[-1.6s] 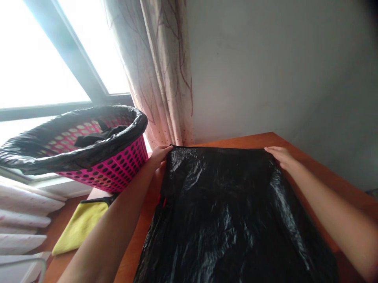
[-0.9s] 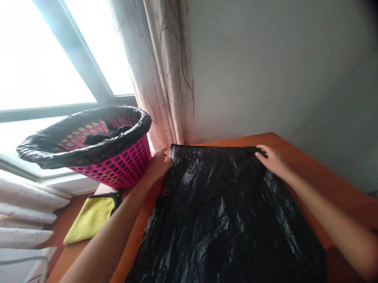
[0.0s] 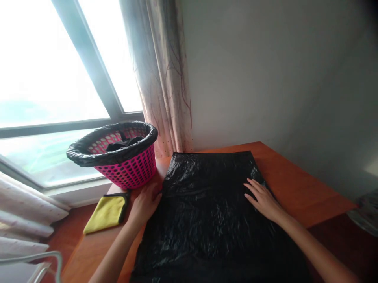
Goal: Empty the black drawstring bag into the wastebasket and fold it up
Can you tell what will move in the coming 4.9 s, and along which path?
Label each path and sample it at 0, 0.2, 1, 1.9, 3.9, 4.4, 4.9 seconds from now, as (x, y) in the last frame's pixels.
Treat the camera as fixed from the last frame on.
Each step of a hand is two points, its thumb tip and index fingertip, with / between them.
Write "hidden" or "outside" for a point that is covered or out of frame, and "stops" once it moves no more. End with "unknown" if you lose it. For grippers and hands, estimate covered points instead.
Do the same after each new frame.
black drawstring plastic bag: (214, 206) (214, 205) (207, 198) (197, 196) (203, 198) (201, 198) (179, 197)
left hand: (159, 195)/(158, 185) (172, 215)/(175, 194) (171, 208)/(176, 192) (246, 162)/(242, 155) unknown
right hand: (246, 195)/(243, 185) (251, 197)/(248, 187) (247, 190)/(244, 181) (244, 178)/(240, 170) (253, 165)/(251, 165) (267, 149)/(258, 148) (202, 148)/(201, 146)

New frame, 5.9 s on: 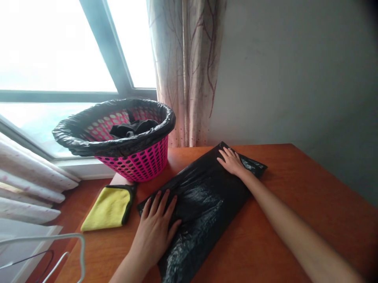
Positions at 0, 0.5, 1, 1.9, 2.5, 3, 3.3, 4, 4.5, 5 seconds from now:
black drawstring plastic bag: (201, 200) (200, 202) (203, 205) (201, 200) (195, 187) (194, 189) (195, 190) stops
left hand: (178, 220)/(178, 198) (177, 222)/(177, 198) (179, 222)/(187, 207) (123, 241)/(155, 216) (153, 212)/(149, 205) (152, 213)/(145, 204) (145, 214)/(133, 199) unknown
right hand: (219, 159)/(220, 151) (221, 158)/(221, 150) (248, 209)/(230, 202) (233, 177)/(218, 176) (240, 150)/(239, 145) (247, 160)/(247, 156) (244, 159)/(243, 153) (228, 172)/(229, 162) unknown

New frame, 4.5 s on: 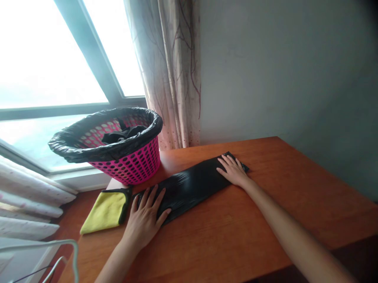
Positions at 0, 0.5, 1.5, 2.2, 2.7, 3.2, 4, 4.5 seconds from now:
black drawstring plastic bag: (190, 186) (189, 187) (188, 189) (193, 182) (197, 198) (193, 199) (193, 202) (140, 232)

